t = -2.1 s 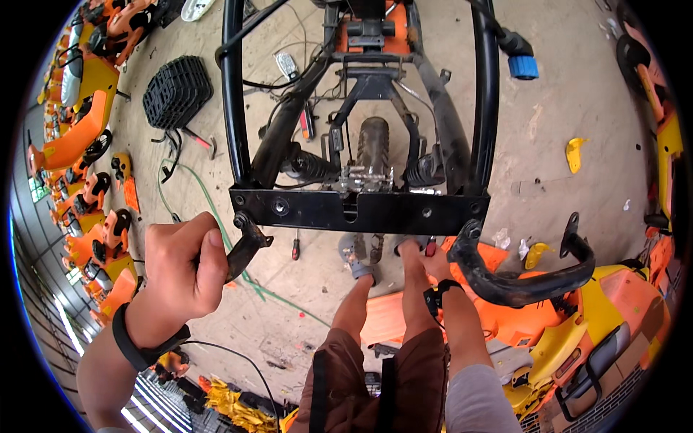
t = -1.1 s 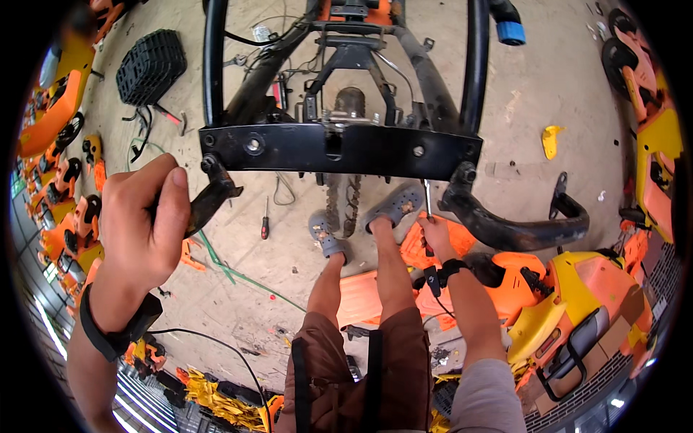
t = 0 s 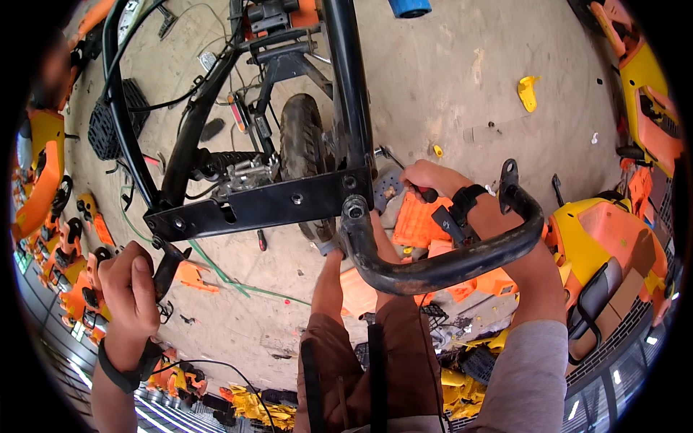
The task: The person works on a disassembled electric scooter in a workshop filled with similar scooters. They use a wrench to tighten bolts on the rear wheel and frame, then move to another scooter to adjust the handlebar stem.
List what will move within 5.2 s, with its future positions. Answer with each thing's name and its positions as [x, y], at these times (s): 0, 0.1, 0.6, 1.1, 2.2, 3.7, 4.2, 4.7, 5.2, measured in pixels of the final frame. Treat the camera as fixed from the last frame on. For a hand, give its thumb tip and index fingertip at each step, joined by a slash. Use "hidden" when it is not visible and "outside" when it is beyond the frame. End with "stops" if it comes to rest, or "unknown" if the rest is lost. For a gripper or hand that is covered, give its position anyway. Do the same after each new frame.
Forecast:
ratchet wrench with red handle: [403, 170] [401, 173] [395, 186] [387, 187] [385, 184] [391, 212] [394, 203] [385, 183] [385, 181]
stripped black electric scooter frame: [265, 108] [266, 111] [271, 111] [269, 106] [271, 113] [246, 138] [245, 137] [268, 102] [282, 81]
left hand: [139, 256]/[143, 278] [138, 257]/[142, 278] [137, 254]/[140, 276] [138, 256]/[143, 279] [138, 255]/[142, 277] [146, 259]/[147, 281] [145, 250]/[144, 276] [149, 253]/[149, 272] [171, 260]/[159, 268]
right hand: [405, 178]/[414, 187] [401, 183]/[409, 190] [388, 199]/[392, 202] [387, 213]/[388, 210] [380, 210]/[392, 211] [384, 211]/[391, 212] [386, 205]/[390, 217] [387, 200]/[382, 211] [379, 206]/[381, 214]

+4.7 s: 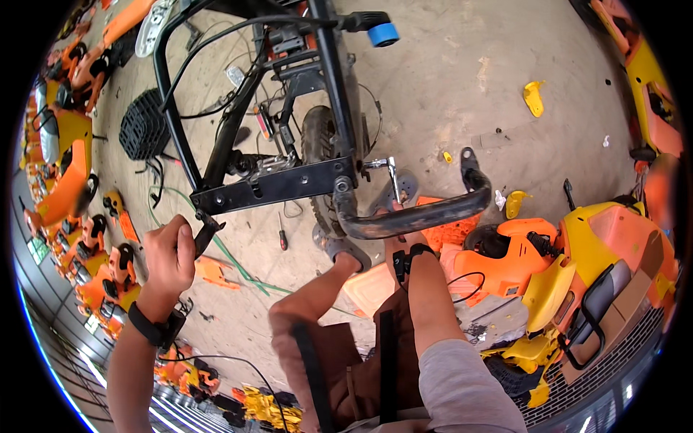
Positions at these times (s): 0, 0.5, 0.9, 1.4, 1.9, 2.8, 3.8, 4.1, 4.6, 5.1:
stripped black electric scooter frame: [284, 114] [294, 97] [281, 88] [336, 51] [335, 64] [333, 65] [415, 73] [386, 59] [392, 54] [400, 47]
left hand: [185, 225]/[182, 242] [203, 232]/[192, 239] [208, 258]/[191, 247] [281, 194]/[327, 126] [287, 186]/[335, 134] [275, 189]/[322, 136] [416, 199]/[407, 208] [407, 213]/[405, 211] [414, 211]/[408, 198] [416, 200]/[405, 200]
right hand: [398, 202]/[393, 212] [390, 208]/[393, 216] [381, 217]/[384, 220] [387, 220]/[389, 217] [390, 223]/[393, 223] [392, 217]/[395, 219] [383, 222]/[389, 215] [387, 225]/[393, 217] [386, 220]/[391, 221] [389, 214]/[394, 216]

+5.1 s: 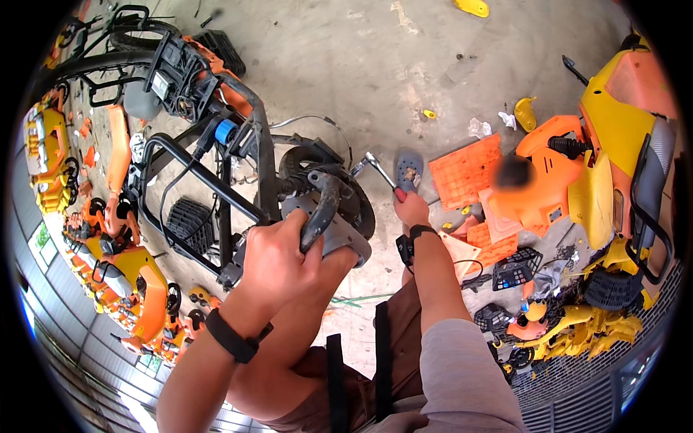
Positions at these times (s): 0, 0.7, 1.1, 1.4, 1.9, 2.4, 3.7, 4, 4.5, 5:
ratchet wrench with red handle: [386, 178] [415, 163] [387, 175] [382, 176] [376, 165] [384, 176] [387, 181] [385, 178] stops
stripped black electric scooter frame: [225, 149] [225, 153] [226, 152] [231, 155] [232, 153] [239, 151] [223, 166] [225, 165] [232, 155] [224, 167]
right hand: [397, 201]/[405, 199] [421, 178]/[428, 177] [398, 193]/[405, 196] [392, 199]/[398, 198] [385, 187]/[389, 182] [405, 203]/[408, 197] [398, 206]/[407, 208] [399, 206]/[404, 202] [400, 208]/[401, 201] [402, 201]/[407, 199]

